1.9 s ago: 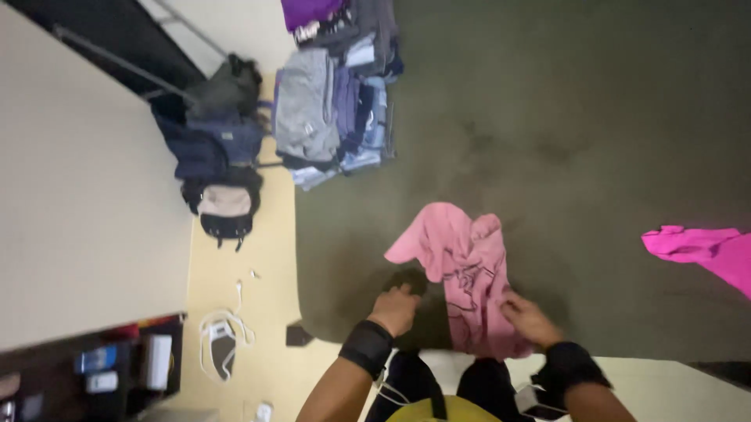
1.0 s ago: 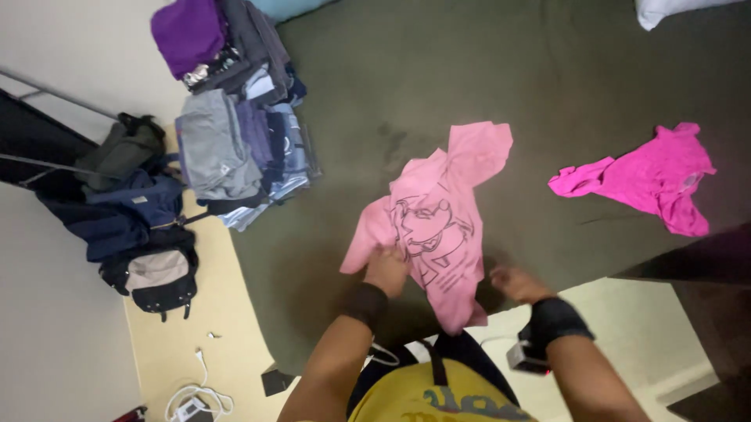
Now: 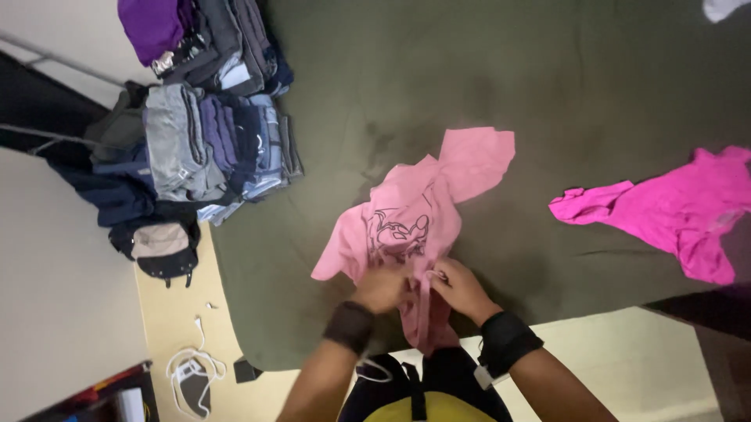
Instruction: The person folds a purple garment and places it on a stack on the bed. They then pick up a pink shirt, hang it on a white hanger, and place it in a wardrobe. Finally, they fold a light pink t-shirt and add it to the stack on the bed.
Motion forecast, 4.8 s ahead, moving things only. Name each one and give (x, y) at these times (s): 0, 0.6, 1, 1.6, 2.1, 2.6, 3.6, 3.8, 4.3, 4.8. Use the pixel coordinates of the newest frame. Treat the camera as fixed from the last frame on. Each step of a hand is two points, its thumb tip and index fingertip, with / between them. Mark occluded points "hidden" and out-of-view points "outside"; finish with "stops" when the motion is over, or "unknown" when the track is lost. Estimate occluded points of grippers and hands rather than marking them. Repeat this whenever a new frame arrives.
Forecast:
light pink t-shirt: (411, 225) (397, 244) (395, 289) (400, 318) (373, 309) (372, 313) (358, 302) (349, 302) (345, 280) (367, 296)
left hand: (413, 297)/(414, 273) (401, 299)/(411, 284) (380, 265)/(396, 254) (385, 290)/(395, 269) (359, 258)/(354, 237) (363, 284)/(372, 275) (338, 276)/(351, 268) (326, 296)/(333, 286) (325, 258)/(324, 253) (291, 261)/(296, 255)
right hand: (432, 276)/(436, 271) (464, 298)/(465, 281) (446, 315)/(450, 296) (454, 297)/(462, 266) (397, 309)/(405, 279) (380, 299)/(385, 263) (370, 276)/(368, 252) (359, 275)/(362, 247) (338, 289)/(344, 259) (442, 281)/(443, 270)

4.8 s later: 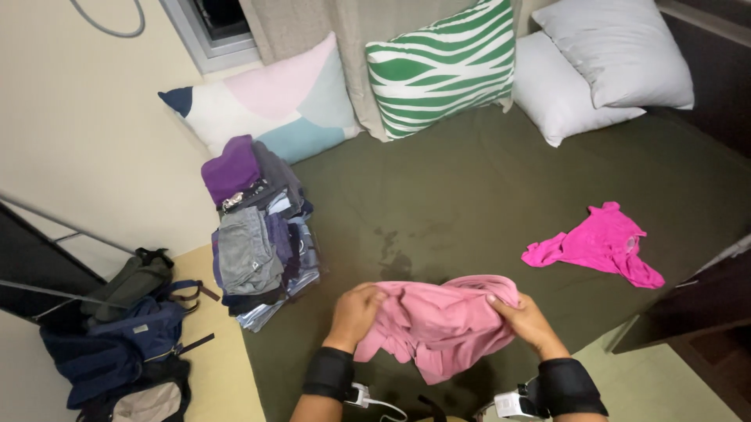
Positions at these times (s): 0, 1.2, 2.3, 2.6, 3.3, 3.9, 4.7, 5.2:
light pink t-shirt: (439, 322) (480, 310) (467, 300) (459, 297) (465, 297) (460, 305) (443, 309) (447, 319)
left hand: (382, 292)/(381, 292) (433, 287)/(432, 277) (435, 313)/(433, 308) (414, 347)/(410, 348) (461, 318)/(436, 313) (464, 308)/(447, 288) (414, 294)/(419, 281) (418, 321)/(413, 307)
right hand: (488, 299)/(483, 297) (532, 276)/(536, 267) (464, 298)/(460, 298) (453, 316)/(449, 313) (464, 318)/(457, 311) (461, 307)/(468, 315) (447, 288)/(442, 280) (477, 315)/(476, 303)

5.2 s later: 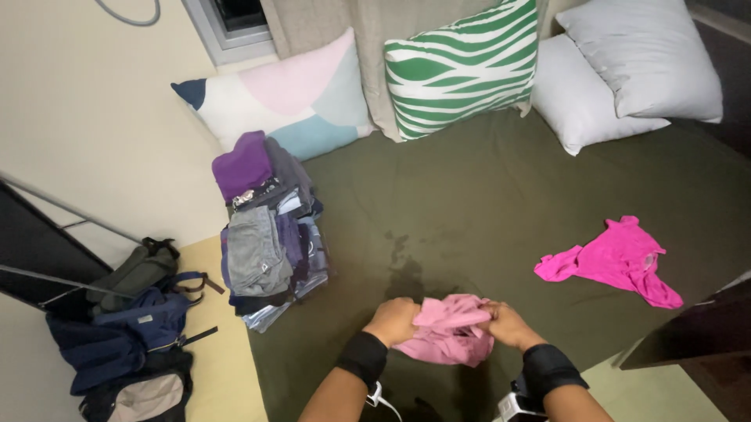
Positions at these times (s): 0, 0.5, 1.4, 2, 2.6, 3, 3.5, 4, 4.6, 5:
light pink t-shirt: (449, 329) (459, 314) (424, 327) (428, 346) (414, 327) (431, 334) (425, 340) (433, 326) (433, 311) (434, 336)
left hand: (420, 331)/(416, 317) (441, 353)/(428, 334) (377, 330)/(370, 310) (416, 343)/(421, 335) (404, 342)/(407, 334) (432, 341)/(438, 325) (433, 328)/(434, 302) (424, 329)/(427, 309) (402, 295)/(381, 250) (415, 321)/(420, 316)
right hand: (479, 325)/(479, 314) (491, 292)/(490, 298) (469, 299)/(457, 305) (436, 334)/(424, 322) (453, 303)/(425, 303) (471, 285)/(456, 285) (455, 321)/(441, 314) (466, 280)/(437, 279) (490, 266)/(472, 262) (462, 313)/(449, 297)

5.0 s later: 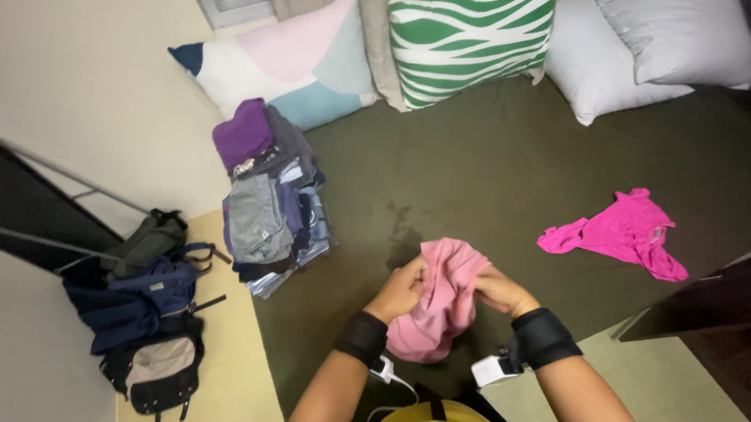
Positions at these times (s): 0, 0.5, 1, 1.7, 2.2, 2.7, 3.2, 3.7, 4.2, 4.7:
light pink t-shirt: (439, 299) (431, 304) (435, 291) (434, 304) (434, 305) (433, 298) (436, 295) (461, 306) (487, 328) (711, 378)
left hand: (421, 283)/(426, 279) (440, 297)/(440, 278) (418, 285)/(422, 261) (428, 265)/(431, 254) (409, 299)/(411, 293) (368, 343)/(361, 347) (382, 314)/(372, 317) (389, 300)/(374, 291) (420, 313)/(418, 301) (620, 262)/(638, 263)
right hand: (468, 278)/(456, 263) (445, 293)/(433, 287) (467, 271)/(465, 275) (459, 280)/(460, 250) (461, 314)/(451, 305) (459, 332)/(465, 299) (494, 301)/(497, 305) (544, 337)/(552, 325) (588, 407)/(580, 413) outside

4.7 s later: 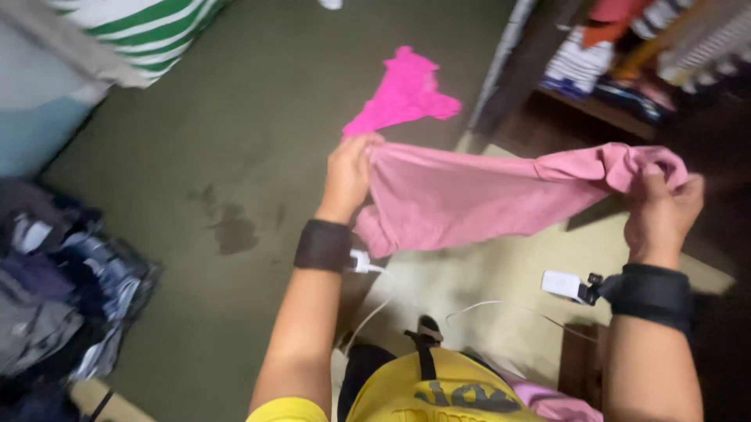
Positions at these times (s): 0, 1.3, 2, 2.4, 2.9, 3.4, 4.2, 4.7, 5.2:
light pink t-shirt: (481, 197) (492, 199) (227, 58) outside (253, 195) (294, 244) (291, 237) stops
left hand: (365, 147)/(378, 138) (366, 173)/(359, 164) (57, 96)/(14, 66) outside (247, 301)/(246, 295) (301, 371)/(303, 372) (278, 293)/(270, 283) (312, 236)/(297, 219) (328, 217)/(322, 206)
right hand: (648, 170)/(667, 172) (638, 57)/(621, 56) outside unknown

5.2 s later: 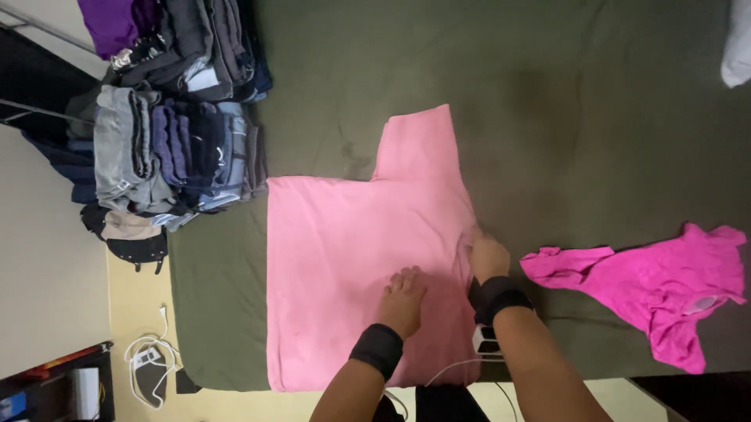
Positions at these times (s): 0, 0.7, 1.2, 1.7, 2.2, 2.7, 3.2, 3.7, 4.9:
light pink t-shirt: (375, 267) (369, 263) (372, 263) (376, 271) (391, 270) (394, 277) (440, 169) (383, 223) (372, 264)
left hand: (415, 307)/(424, 286) (362, 277)/(363, 261) (293, 250)/(286, 240) (291, 238)/(280, 239) (307, 256)/(311, 239) (261, 238)/(265, 226) (137, 135)/(132, 114) (248, 259)/(258, 245) (357, 315)/(366, 310)
right hand: (466, 247)/(476, 232) (482, 237)/(490, 232) (403, 255)/(404, 243) (391, 261)/(391, 247) (486, 227)/(509, 223) (534, 212)/(540, 214) outside (544, 299)/(548, 299) (441, 336)/(447, 327)

